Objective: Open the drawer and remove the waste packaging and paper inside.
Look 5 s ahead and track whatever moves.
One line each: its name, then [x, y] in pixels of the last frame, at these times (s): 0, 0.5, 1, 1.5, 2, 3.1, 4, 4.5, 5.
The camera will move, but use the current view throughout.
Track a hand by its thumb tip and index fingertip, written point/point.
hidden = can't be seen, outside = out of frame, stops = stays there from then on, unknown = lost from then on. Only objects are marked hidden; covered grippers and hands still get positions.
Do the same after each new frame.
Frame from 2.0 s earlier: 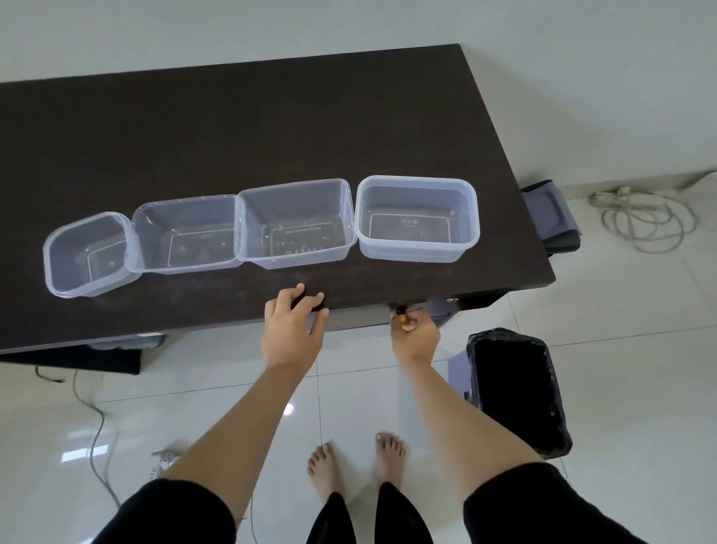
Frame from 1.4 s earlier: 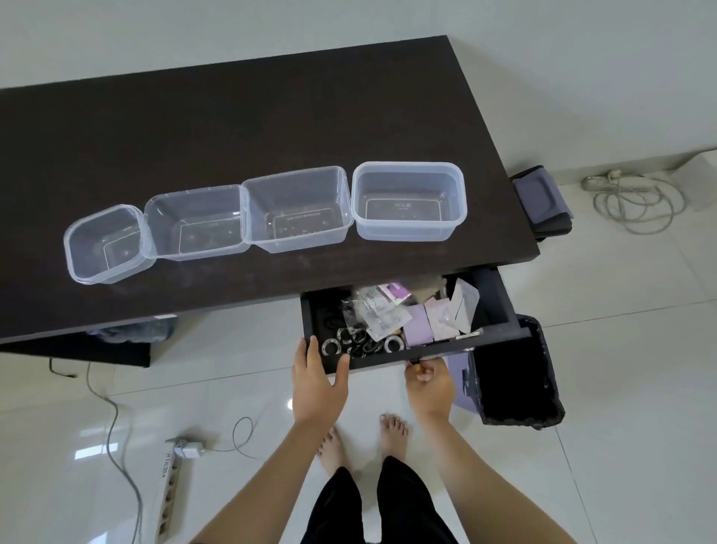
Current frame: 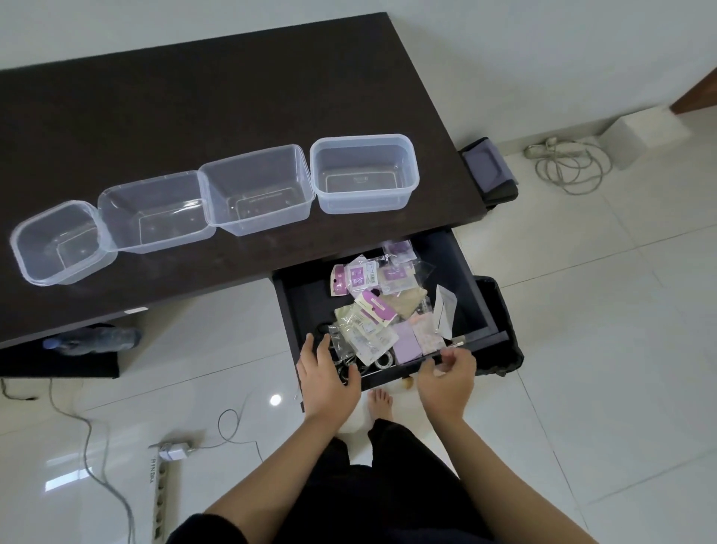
bunch of pink and white packaging: [362, 314] [366, 308] [365, 315] [365, 325] [364, 318] [527, 297] [456, 340] [449, 335] [449, 335]
bunch of clear and purple wrappers: [400, 275] [397, 251] [399, 265] [404, 285] [409, 289] [543, 282] [462, 341] [447, 347] [447, 347]
left hand: [354, 365]/[326, 336] [387, 332]/[343, 274] [379, 330]/[366, 281] [352, 311]/[357, 301] [345, 311]/[351, 309] [543, 280]/[548, 280] [479, 331]/[462, 322] [520, 340]/[500, 331] [508, 314]/[503, 304]
right hand: [426, 363]/[439, 356] [375, 287]/[402, 255] [388, 291]/[393, 279] [411, 283]/[403, 281] [421, 284]/[417, 283] [592, 282]/[585, 284] [497, 322]/[493, 321] [549, 340]/[540, 344] [537, 302]/[530, 300]

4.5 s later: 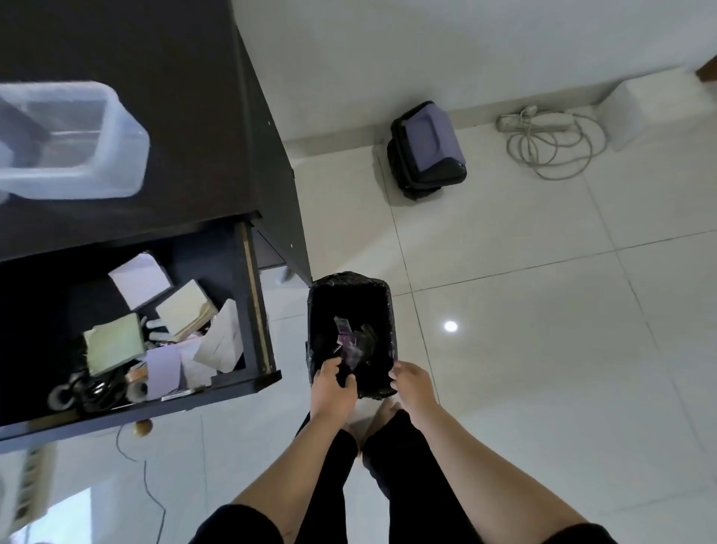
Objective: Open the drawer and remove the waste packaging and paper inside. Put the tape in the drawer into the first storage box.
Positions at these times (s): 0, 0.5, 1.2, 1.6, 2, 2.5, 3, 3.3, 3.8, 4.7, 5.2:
folded white paper: [222, 339] [222, 339] [224, 317] [202, 319] [219, 300] [325, 337] [325, 344] hidden hidden hidden hidden
pair of orange and white tape rolls: [63, 397] [63, 397] [63, 397] [63, 397] [63, 397] [63, 397] [63, 397] [63, 397] [72, 388] [89, 372] [83, 375]
left hand: [352, 374]/[338, 357] [227, 365]/[229, 348] [111, 382]/[95, 334] [99, 374]/[92, 336] [142, 364]/[128, 334] [244, 362]/[229, 339] [246, 363]/[231, 346] [237, 365]/[228, 353] [72, 382]/[72, 365] [71, 392]/[99, 360] [61, 390]/[100, 360]
right hand: [395, 377]/[390, 379] [293, 347]/[282, 343] [189, 350]/[213, 303] [198, 346]/[202, 300] [233, 330]/[222, 289] [339, 358]/[341, 318] [345, 358]/[340, 332] [291, 336]/[279, 322] [123, 361]/[121, 356] [153, 384]/[145, 376] [139, 382]/[137, 373]

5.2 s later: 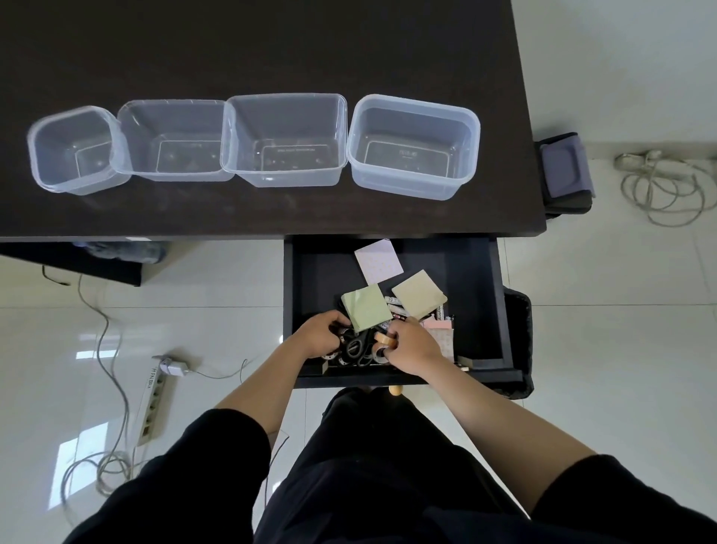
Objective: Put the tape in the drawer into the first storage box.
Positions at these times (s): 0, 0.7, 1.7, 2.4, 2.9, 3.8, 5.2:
pair of orange and white tape rolls: [335, 334] [338, 335] [335, 326] [244, 267] [32, 162] [78, 157] [78, 157]
pair of orange and white tape rolls: [383, 347] [389, 347] [396, 324] [280, 256] [99, 161] [99, 151] [99, 151]
left hand: [329, 344]/[350, 325] [331, 357]/[348, 331] [329, 332]/[343, 306] [240, 273]/[232, 265] outside [64, 176]/[68, 159] [371, 353]/[376, 335]
right hand: [387, 350]/[389, 342] [395, 350]/[396, 347] [402, 331]/[404, 329] [278, 261]/[280, 263] [60, 157]/[66, 150] [108, 173]/[105, 164] [403, 348]/[390, 332]

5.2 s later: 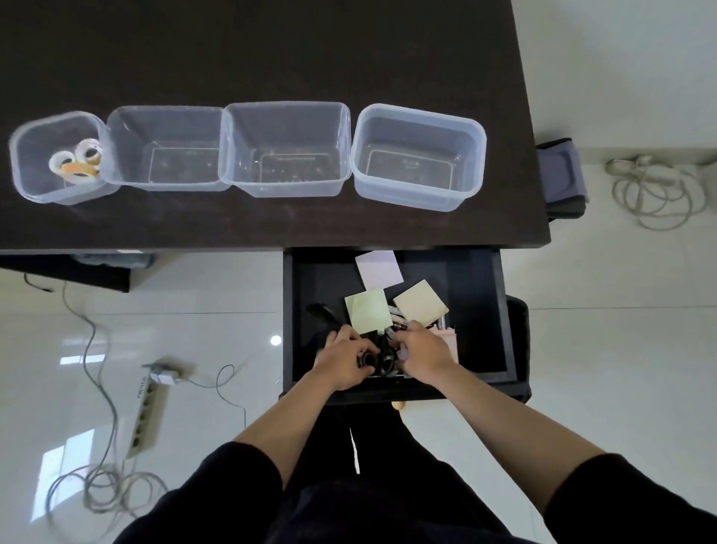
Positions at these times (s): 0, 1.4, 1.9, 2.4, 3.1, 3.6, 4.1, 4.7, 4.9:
pair of orange and white tape rolls: hidden [361, 366] [361, 366] [368, 363] [374, 360] [371, 363] [364, 339] [153, 223] [52, 179]
orange and white tape rolls: hidden [393, 366] [393, 366] [393, 366] [396, 361] [394, 358] [387, 321] [163, 213] [50, 163]
left hand: [373, 367]/[378, 348] [346, 342]/[337, 340] [339, 358]/[351, 358] [362, 371]/[369, 354] [373, 357]/[364, 344] [366, 360]/[380, 352] [359, 343]/[364, 331] [154, 236]/[155, 223] [54, 188]/[53, 173]
right hand: [405, 360]/[391, 344] [398, 363]/[372, 347] [430, 353]/[411, 345] [410, 361]/[404, 350] [395, 356]/[391, 351] [394, 349]/[389, 343] [394, 317]/[392, 309] [172, 204]/[177, 192] [56, 153]/[63, 141]

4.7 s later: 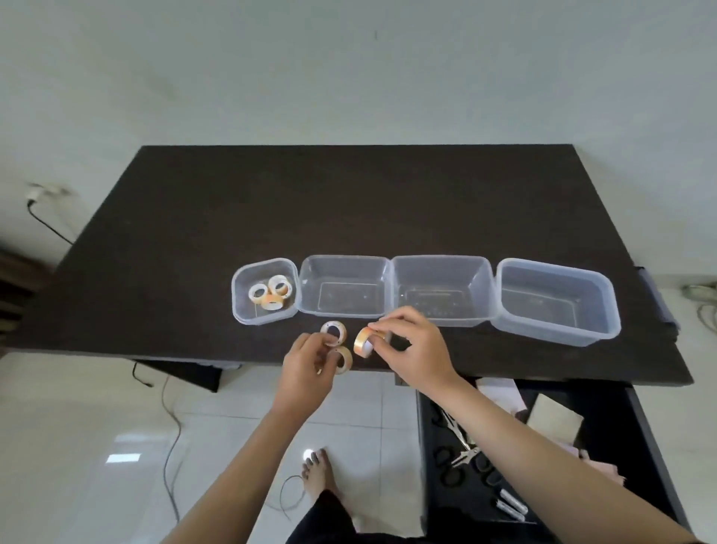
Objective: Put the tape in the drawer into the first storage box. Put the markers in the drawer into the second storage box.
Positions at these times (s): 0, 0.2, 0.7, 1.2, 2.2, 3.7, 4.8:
pair of orange and white tape rolls: [337, 345] [270, 309] [244, 294] [243, 287] hidden hidden hidden
orange and white tape rolls: [365, 342] [288, 301] [263, 294] [261, 286] hidden hidden hidden
purple sticky note pad: hidden hidden hidden hidden [558, 465] [517, 422] [503, 413]
pink patterned note pad: [605, 471] hidden hidden hidden hidden [570, 417] [567, 419]
handful of short markers: hidden hidden hidden hidden [506, 483] [506, 483] [515, 505]
handful of short markers: hidden hidden hidden hidden [551, 496] [551, 496] [535, 501]
left hand: [333, 355]/[334, 345] [267, 314]/[267, 304] [242, 292]/[248, 280] [250, 299]/[253, 285] [509, 466]/[501, 446] [518, 444]/[524, 430] [530, 511]/[524, 491]
right hand: [372, 335]/[370, 324] [293, 294]/[294, 285] [263, 292]/[255, 285] [270, 286]/[267, 272] [557, 467]/[542, 437] [578, 436]/[569, 420] [556, 509]/[539, 483]

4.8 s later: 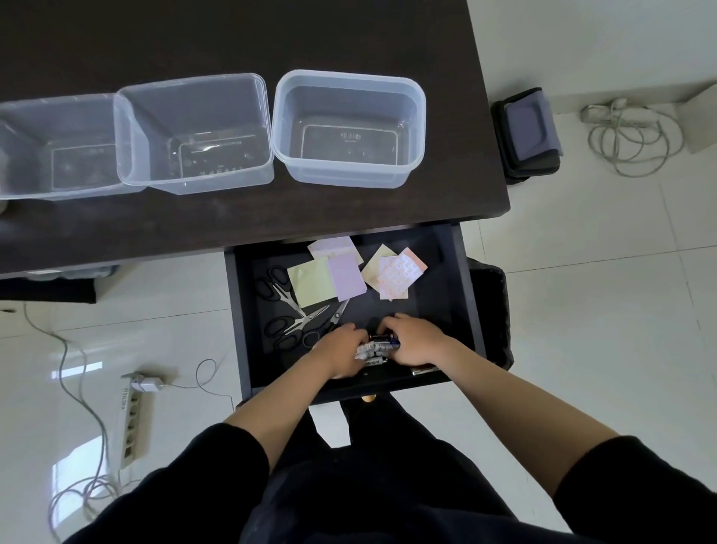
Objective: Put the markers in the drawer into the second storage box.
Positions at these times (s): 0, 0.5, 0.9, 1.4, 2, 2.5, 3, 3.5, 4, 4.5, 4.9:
handful of short markers: [366, 352] [355, 357] [335, 354] [260, 289] [41, 158] [80, 166] [61, 159] stops
handful of short markers: [384, 345] [376, 350] [375, 345] [310, 280] [79, 146] [102, 163] [101, 169] stops
left hand: [363, 359]/[364, 342] [354, 364]/[356, 354] [334, 363]/[337, 349] [250, 299]/[254, 290] outside [20, 172]/[37, 141] [17, 180]/[24, 153] [207, 281]/[221, 267] [313, 364]/[306, 354] [341, 367]/[343, 335] [332, 365]/[348, 348]
right hand: [387, 353]/[378, 333] [372, 364]/[368, 351] [371, 356]/[370, 344] [281, 295]/[293, 293] [10, 153]/[17, 151] [49, 169]/[50, 153] [52, 165]/[36, 153] [257, 268]/[249, 264] [402, 331]/[398, 318] [380, 356]/[365, 321] [372, 357]/[372, 348]

